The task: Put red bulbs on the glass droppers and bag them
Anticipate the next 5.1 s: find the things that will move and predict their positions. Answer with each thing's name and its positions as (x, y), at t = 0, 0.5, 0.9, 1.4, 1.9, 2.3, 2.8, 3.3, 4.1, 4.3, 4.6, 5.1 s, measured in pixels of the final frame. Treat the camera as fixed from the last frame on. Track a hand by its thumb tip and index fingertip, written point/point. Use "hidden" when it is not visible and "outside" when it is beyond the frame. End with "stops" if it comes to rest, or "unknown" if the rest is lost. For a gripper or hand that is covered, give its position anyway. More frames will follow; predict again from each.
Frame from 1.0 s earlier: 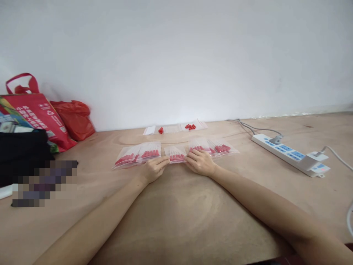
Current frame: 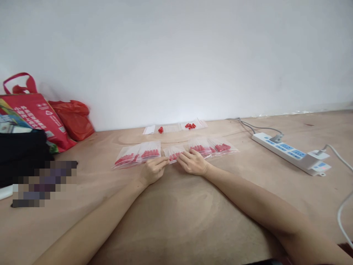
clear bag of red-bulb droppers: (174, 153) (172, 153) (170, 153) (170, 153) (171, 150) stops
clear bag of red-bulb droppers: (197, 146) (197, 146) (197, 146) (197, 146) (197, 146) (195, 147) (191, 152) (187, 162) (179, 154) stops
left hand: (166, 163)/(171, 164) (166, 161)/(170, 161) (171, 163)/(174, 164) (170, 161)/(171, 162) (171, 159)/(176, 154) (175, 158)/(178, 152) (177, 162)/(179, 150) (180, 170)/(183, 170) (172, 163)/(175, 162) (169, 161)/(173, 160) (173, 161)/(175, 160) (171, 161)/(176, 161)
right hand: (179, 161)/(179, 162) (182, 157)/(181, 158) (178, 162)/(179, 164) (183, 157)/(187, 160) (202, 157)/(200, 151) (195, 155)/(195, 147) (195, 158)/(195, 160) (196, 168)/(195, 169) (189, 161)/(186, 162) (189, 160)/(185, 159) (184, 159)/(182, 158) (182, 160)/(181, 161)

